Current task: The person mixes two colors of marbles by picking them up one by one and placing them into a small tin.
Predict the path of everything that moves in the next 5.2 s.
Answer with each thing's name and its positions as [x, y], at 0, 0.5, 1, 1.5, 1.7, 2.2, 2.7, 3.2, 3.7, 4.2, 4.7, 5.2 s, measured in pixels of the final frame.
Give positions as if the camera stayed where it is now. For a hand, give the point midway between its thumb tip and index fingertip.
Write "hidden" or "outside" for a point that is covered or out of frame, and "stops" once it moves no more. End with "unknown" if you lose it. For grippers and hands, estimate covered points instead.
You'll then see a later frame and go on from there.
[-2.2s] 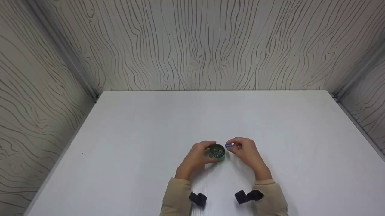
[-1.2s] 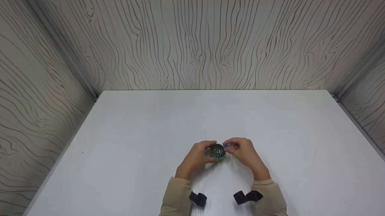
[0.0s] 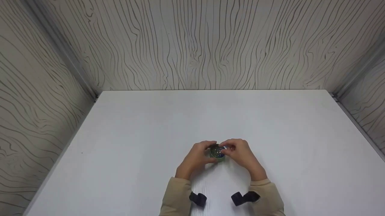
right hand: [225, 154] [223, 155] [222, 155] [221, 155] [221, 152] [230, 147] [234, 148] [235, 149] [235, 151] stops

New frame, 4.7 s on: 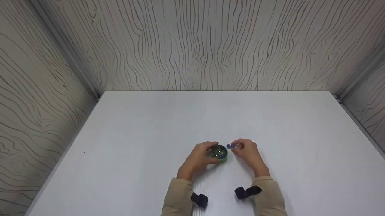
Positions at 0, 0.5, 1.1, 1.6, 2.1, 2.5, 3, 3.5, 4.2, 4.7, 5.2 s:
light blue glass marble: [233, 146] [233, 146] [233, 146] [233, 144] [232, 144] [229, 143] [228, 143] [227, 144] [224, 145] stops
right hand: [238, 153] [238, 153] [238, 152] [237, 150] [236, 149] [233, 149] [232, 149] [230, 150] [228, 151] stops

